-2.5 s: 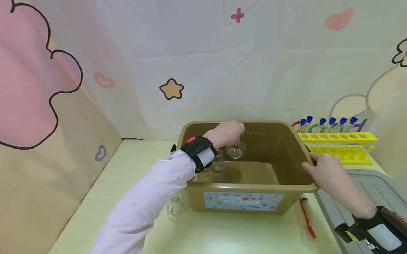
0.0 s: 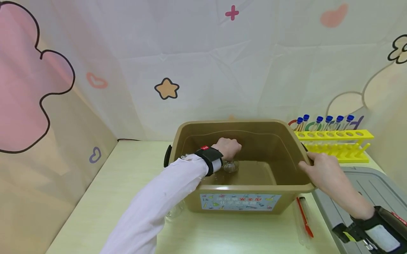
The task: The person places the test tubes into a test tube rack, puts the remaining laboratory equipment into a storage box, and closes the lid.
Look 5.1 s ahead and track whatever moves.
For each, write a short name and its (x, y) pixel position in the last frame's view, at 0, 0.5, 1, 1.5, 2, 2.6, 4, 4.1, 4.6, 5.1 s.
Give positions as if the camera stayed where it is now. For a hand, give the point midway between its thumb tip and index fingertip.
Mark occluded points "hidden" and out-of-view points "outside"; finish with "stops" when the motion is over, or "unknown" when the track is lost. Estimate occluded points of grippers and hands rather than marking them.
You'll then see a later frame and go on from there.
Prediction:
small clear glass flask: (175, 210) (175, 210) (175, 210) (175, 210) (175, 210) (175, 210) (172, 207) (171, 206) (154, 193) (139, 174)
left hand: (231, 153) (231, 152) (233, 138) (228, 139) (193, 149) (167, 179) (176, 196) (175, 196) (160, 183) (147, 166)

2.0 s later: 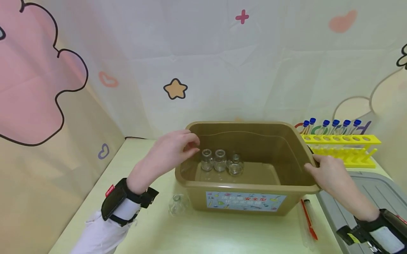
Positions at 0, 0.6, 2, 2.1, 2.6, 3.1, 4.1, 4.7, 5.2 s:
small clear glass flask: (179, 205) (179, 205) (179, 203) (178, 203) (162, 190) (149, 170) (164, 144) (194, 131) (215, 138)
left hand: (201, 148) (174, 177) (183, 194) (182, 193) (168, 181) (156, 163) (171, 138) (197, 125) (219, 131)

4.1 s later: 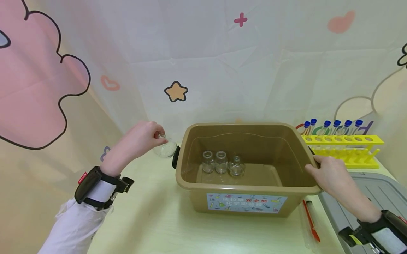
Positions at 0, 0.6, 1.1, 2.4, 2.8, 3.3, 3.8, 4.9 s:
small clear glass flask: (165, 146) (195, 133) (215, 139) (259, 160) (257, 164) (256, 167) stops
left hand: (171, 140) (197, 127) (219, 132) (260, 148) (259, 151) (258, 153) stops

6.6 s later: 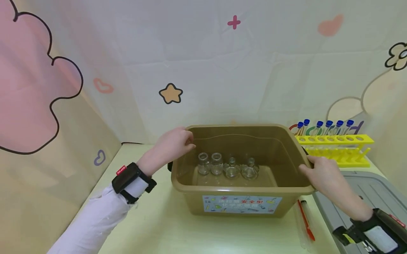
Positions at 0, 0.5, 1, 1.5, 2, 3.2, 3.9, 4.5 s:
brown plastic storage box: (242, 170) (242, 170) (241, 171) (235, 172) (231, 172) stops
clear plastic dropper pipette: (303, 231) (303, 231) (303, 231) (303, 231) (303, 231) (303, 231) (305, 233) (311, 220)
left hand: (198, 144) (186, 151) (184, 153) (179, 153) (175, 153) stops
right hand: (298, 161) (298, 161) (298, 162) (292, 163) (286, 162) (296, 211) (292, 208) (303, 196)

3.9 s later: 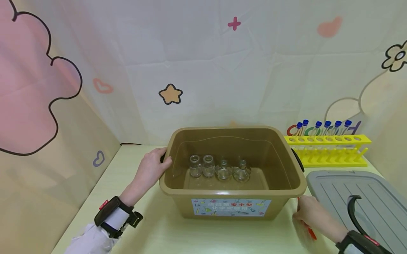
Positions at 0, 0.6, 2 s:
clear plastic dropper pipette: (305, 232) (311, 219) hidden
right hand: (292, 207) (303, 196) unknown

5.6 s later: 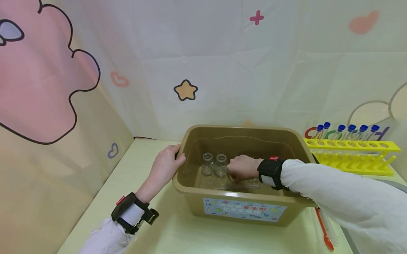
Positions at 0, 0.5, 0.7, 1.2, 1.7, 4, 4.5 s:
right hand: (237, 172) (232, 159) (234, 150) (254, 127) (296, 115) unknown

